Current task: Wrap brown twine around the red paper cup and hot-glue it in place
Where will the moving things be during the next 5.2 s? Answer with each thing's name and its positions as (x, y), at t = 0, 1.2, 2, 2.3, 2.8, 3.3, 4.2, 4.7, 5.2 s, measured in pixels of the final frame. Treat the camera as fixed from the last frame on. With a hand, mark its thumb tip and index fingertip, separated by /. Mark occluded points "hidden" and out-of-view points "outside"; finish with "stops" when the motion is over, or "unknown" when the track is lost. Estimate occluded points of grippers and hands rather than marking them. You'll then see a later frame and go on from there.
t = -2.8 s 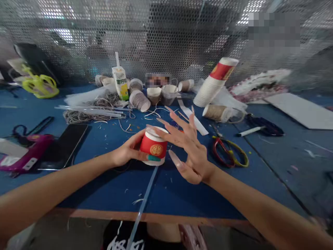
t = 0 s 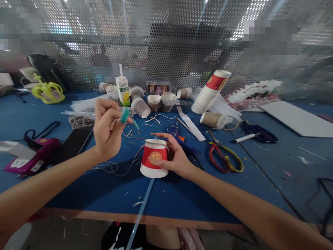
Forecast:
red and white paper cup: (155, 158) (151, 149) (150, 147) (151, 147) (148, 145) (149, 146) (145, 142) (146, 142) (149, 150)
strand of brown twine: (143, 141) (152, 139) (153, 137) (156, 137) (157, 137) (158, 140) (160, 137) (159, 136) (153, 139)
left hand: (124, 118)/(128, 122) (151, 163)/(151, 127) (151, 166)/(148, 129) (151, 161)/(147, 130) (152, 162)/(147, 128) (150, 163)/(148, 129) (151, 160)/(144, 126) (151, 161)/(143, 123) (147, 180)/(141, 127)
right hand: (155, 166)/(156, 137) (144, 151)/(158, 134) (146, 157)/(156, 133) (157, 145)/(166, 132) (163, 143)/(161, 140) (154, 146)/(162, 151) (165, 158)/(166, 163) (168, 153)/(166, 152) (151, 159)/(167, 125)

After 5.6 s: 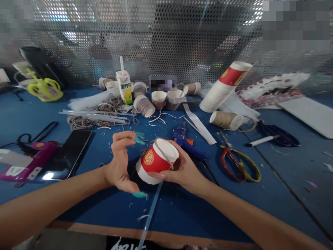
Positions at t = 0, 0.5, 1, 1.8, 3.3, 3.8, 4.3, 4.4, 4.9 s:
red and white paper cup: (157, 161) (154, 169) (154, 168) (155, 165) (156, 167) (155, 165) (152, 156) (152, 154) (154, 158)
strand of brown twine: (161, 154) (156, 158) (153, 157) (157, 155) (154, 159) (161, 153) (156, 145) (156, 144) (165, 143)
left hand: (142, 194)/(137, 141) (146, 155)/(142, 164) (139, 157)/(140, 167) (150, 162)/(141, 150) (147, 188)/(139, 189) (149, 218)/(159, 139) (156, 183)/(151, 133) (156, 181)/(149, 133) (158, 184)/(159, 139)
right hand: (156, 176)/(159, 143) (150, 181)/(152, 149) (151, 180)/(153, 149) (152, 178)/(155, 148) (153, 189)/(156, 139) (154, 178)/(160, 136) (159, 153)/(169, 162) (162, 154)/(171, 165) (177, 141)/(171, 151)

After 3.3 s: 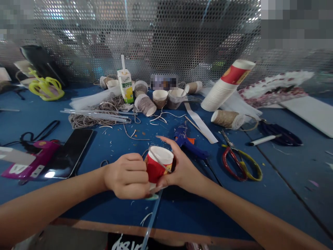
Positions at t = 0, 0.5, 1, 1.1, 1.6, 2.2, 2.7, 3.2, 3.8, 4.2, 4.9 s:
red and white paper cup: (158, 165) (157, 164) (154, 154) (154, 153) (156, 157) (156, 160) (156, 160) (161, 166) (160, 158) (158, 162) (157, 162)
strand of brown twine: (156, 158) (163, 151) (158, 144) (158, 143) (167, 142) (166, 144) (164, 143) (165, 155) (158, 156) (156, 159) (154, 158)
left hand: (149, 186)/(141, 187) (152, 216)/(161, 138) (158, 182)/(153, 132) (158, 179)/(151, 131) (160, 182)/(161, 138) (158, 186)/(163, 145) (157, 189)/(155, 139) (155, 198)/(150, 129) (159, 167)/(144, 127) (159, 164)/(137, 137) (157, 163)/(145, 132)
right hand: (155, 187)/(158, 138) (156, 176)/(162, 135) (161, 152)/(170, 161) (164, 152)/(173, 164) (179, 140)/(173, 149) (175, 141)/(173, 153) (172, 141)/(171, 152) (161, 174)/(167, 131) (157, 175)/(167, 134) (156, 180)/(164, 135) (156, 180)/(162, 136)

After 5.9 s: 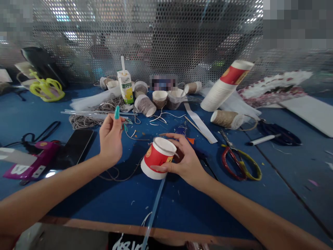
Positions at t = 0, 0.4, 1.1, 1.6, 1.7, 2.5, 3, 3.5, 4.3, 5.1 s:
red and white paper cup: (158, 158) (158, 154) (156, 157) (154, 159) (154, 159) (158, 155) (155, 154) (155, 157) (156, 164) (155, 165)
strand of brown twine: (142, 142) (139, 138) (156, 166) (156, 169) (155, 169) (160, 148) (158, 140) (158, 141) (162, 147) (161, 147)
right hand: (157, 168)/(166, 137) (157, 165)/(166, 134) (153, 170)/(162, 135) (152, 173)/(161, 136) (152, 173)/(161, 136) (159, 162)/(175, 136) (158, 166)/(170, 129) (158, 167)/(168, 131) (159, 172)/(171, 135) (158, 170)/(160, 139)

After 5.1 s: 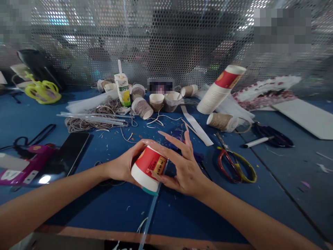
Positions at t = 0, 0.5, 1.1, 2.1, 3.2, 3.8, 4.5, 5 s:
red and white paper cup: (149, 169) (150, 161) (149, 154) (149, 163) (146, 170) (147, 168) (147, 168) (148, 147)
strand of brown twine: (156, 151) (154, 143) (146, 152) (153, 150) (152, 151) (155, 150) (154, 151) (146, 149)
left hand: (146, 189)/(158, 143) (152, 186)/(152, 137) (150, 169)/(143, 128) (147, 168)/(155, 143) (145, 160)/(155, 150) (147, 161)/(155, 147) (145, 161)/(154, 147) (151, 158)/(146, 130)
right hand: (153, 174)/(154, 143) (151, 183)/(172, 129) (148, 179)/(166, 135) (167, 160)/(163, 140) (172, 163)/(152, 162) (170, 162)/(163, 144) (170, 161)/(159, 145) (173, 160)/(173, 137)

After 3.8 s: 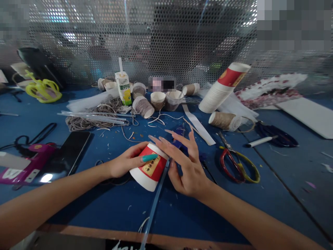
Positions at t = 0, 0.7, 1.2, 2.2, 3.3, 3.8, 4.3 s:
red and white paper cup: (149, 167) (149, 167) (150, 146) (149, 149) (147, 149) (147, 149) (151, 150)
strand of brown twine: (157, 149) (156, 150) (148, 148) (147, 156) (146, 141) (145, 141) (149, 143)
blue hot glue gun: (181, 140) (181, 140) (181, 140) (182, 140) (209, 148) (206, 152) (203, 156)
left hand: (148, 160)/(157, 147) (147, 160)/(156, 146) (153, 158)/(147, 129) (148, 164)/(146, 132) (151, 158)/(150, 138) (151, 157)/(150, 138) (150, 157)/(154, 138)
right hand: (172, 162)/(166, 143) (173, 161)/(162, 145) (175, 160)/(175, 136) (188, 156)/(189, 143) (192, 159)/(189, 160) unknown

